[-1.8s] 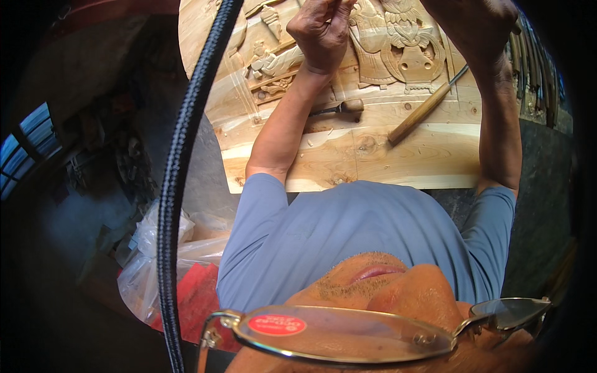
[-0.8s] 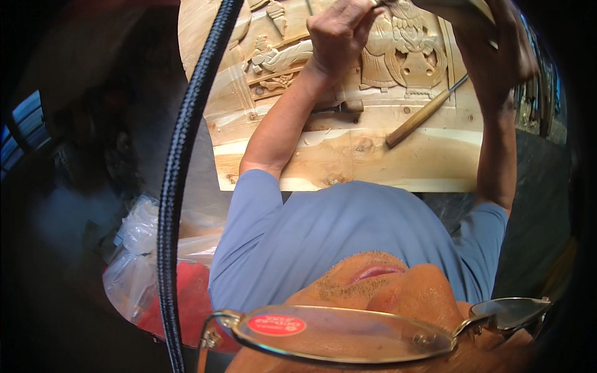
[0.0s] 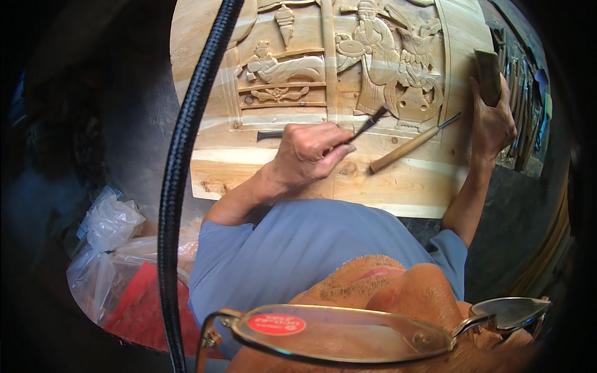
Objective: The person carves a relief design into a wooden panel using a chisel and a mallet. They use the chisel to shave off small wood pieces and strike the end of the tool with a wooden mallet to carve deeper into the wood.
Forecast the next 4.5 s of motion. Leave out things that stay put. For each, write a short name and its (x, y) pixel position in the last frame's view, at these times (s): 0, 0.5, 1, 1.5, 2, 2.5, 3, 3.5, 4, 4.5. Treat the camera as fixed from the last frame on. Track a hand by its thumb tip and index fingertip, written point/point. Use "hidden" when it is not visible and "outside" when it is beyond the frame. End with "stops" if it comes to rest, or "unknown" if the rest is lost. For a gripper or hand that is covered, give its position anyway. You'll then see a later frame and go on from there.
wooden club mallet: (488, 80) (481, 77) (481, 74) (481, 76) (481, 74) (479, 72) (465, 74) (471, 86) (482, 95) (482, 95)
narrow tapered chisel with short reddish handle: (360, 131) (370, 147) (368, 149) (368, 152) stops
left hand: (349, 147)/(351, 137) (353, 161)/(352, 153) (350, 163)/(344, 160) (352, 164)/(338, 162) (358, 168)/(341, 165) (360, 174)/(349, 167) (361, 192)/(347, 189) (339, 171)/(335, 166) (309, 137)/(309, 128) (322, 140)/(320, 136)
right hand: (475, 79)/(498, 72) (473, 78)/(494, 72) (474, 78)/(494, 73) (474, 78)/(495, 72) (473, 78)/(495, 72) (473, 78)/(494, 72) (464, 75)/(492, 68) (461, 75)/(487, 65) (475, 80)/(495, 69) (476, 79)/(496, 70)

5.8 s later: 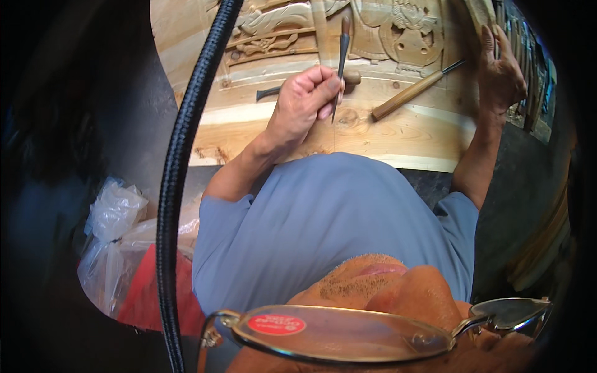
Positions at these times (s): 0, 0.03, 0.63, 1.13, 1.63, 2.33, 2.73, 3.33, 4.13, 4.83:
wooden club mallet: (483, 21) (483, 21) (483, 21) (483, 21) (483, 21) (483, 21) (483, 21) (483, 21) (477, 19) (516, 62)
narrow tapered chisel with short reddish handle: (341, 65) (339, 62) (362, 82) (357, 102) (351, 100) stops
wide chisel with knob-shaped wooden handle: (278, 90) (278, 90) (278, 90) (278, 90) (278, 90) (314, 80) (314, 48) hidden hidden outside
left hand: (339, 79)/(344, 88) (336, 74)/(343, 83) (349, 101)/(344, 96) (342, 112)/(333, 109) (305, 92)/(300, 82) (298, 87)/(297, 81) (301, 41)/(305, 35) outside outside outside
right hand: (482, 30)/(495, 26) (482, 29)/(495, 25) (486, 33)/(498, 31) (526, 75)/(535, 68) (498, 56)/(507, 51) (524, 88)/(530, 88) (494, 67)/(503, 60) (485, 45)/(499, 40) (470, 43)/(499, 36) (523, 73)/(536, 61)

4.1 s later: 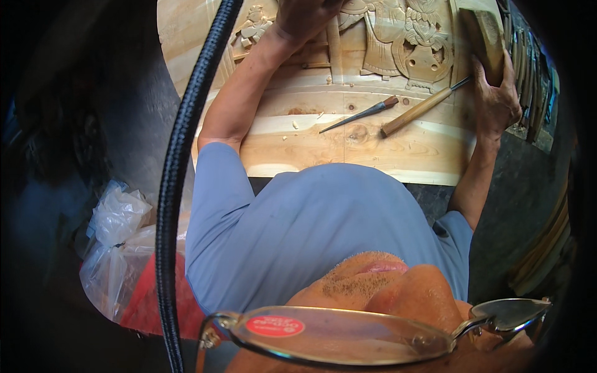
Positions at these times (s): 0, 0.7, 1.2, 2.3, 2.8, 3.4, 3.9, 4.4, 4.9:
wooden club mallet: (488, 47) (524, 95) (547, 117) (516, 58) (506, 51) (509, 46) (475, 38) (486, 43) (478, 38)
right hand: (474, 56)/(502, 49) (525, 91)/(537, 76) unknown

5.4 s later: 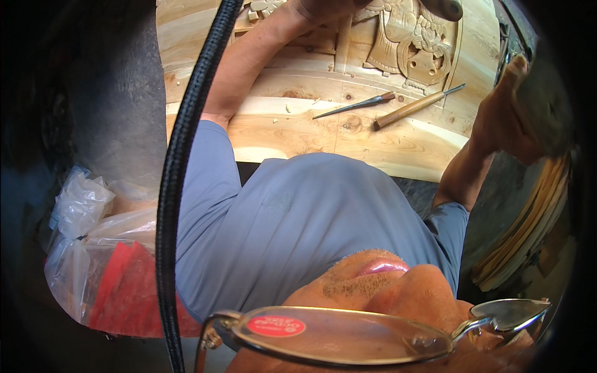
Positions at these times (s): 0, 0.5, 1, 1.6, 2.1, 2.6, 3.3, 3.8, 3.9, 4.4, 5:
wooden club mallet: (543, 114) (515, 56) (509, 53) (506, 51) (549, 122) (523, 53) (507, 50) (461, 24) (464, 30) (465, 52) (465, 52)
wide chisel with knob-shaped wooden handle: (431, 4) hidden hidden hidden outside hidden hidden (332, 23) (306, 48) (281, 80) (276, 87)
left hand: outside outside outside outside outside outside outside (333, 43)/(332, 36) (305, 63)/(306, 56) (268, 98)/(264, 95) (269, 105)/(267, 97)

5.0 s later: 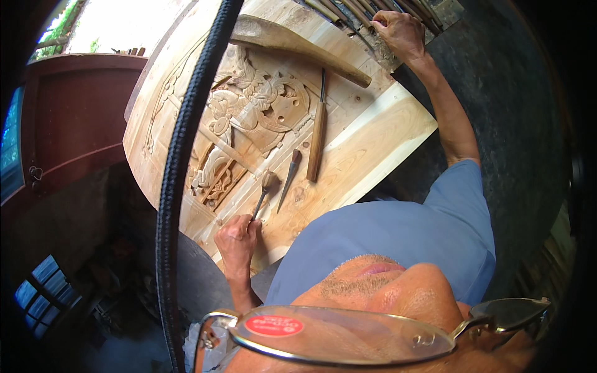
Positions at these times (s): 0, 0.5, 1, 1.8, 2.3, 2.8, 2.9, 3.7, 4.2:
left hand: (256, 223)/(250, 220) (254, 216)/(244, 211) (202, 201)/(205, 206) stops
right hand: (372, 20)/(376, 18) (405, 18)/(404, 15) (408, 23)/(405, 19) outside/(376, 2) outside (372, 23)/(381, 20) (368, 26)/(375, 23) (370, 25)/(369, 21) (378, 17)/(379, 14)

